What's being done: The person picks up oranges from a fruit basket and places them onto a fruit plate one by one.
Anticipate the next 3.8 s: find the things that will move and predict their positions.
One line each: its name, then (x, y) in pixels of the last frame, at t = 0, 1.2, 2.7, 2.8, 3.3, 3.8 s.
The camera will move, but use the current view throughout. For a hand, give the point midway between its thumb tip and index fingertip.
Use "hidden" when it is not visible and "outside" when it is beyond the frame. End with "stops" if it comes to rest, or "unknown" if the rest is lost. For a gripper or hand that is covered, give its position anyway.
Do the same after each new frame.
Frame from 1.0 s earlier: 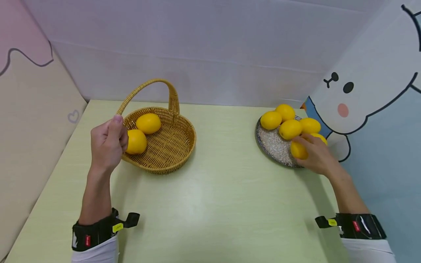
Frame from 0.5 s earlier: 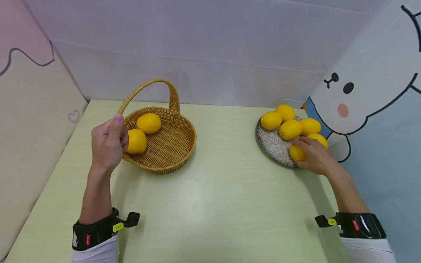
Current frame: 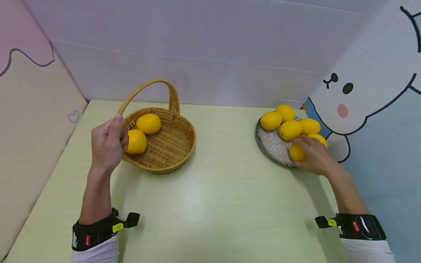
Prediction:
right hand: (291, 152) (276, 138) (175, 134) (169, 135) (150, 133) unknown

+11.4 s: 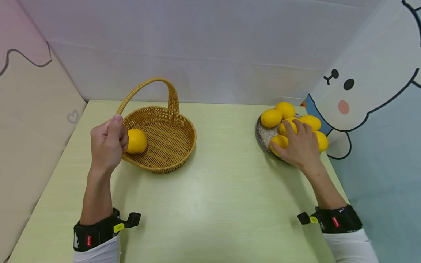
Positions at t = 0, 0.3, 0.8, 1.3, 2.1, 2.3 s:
right hand: (277, 133) (279, 128) (259, 128) (218, 127) (158, 130) (146, 130)

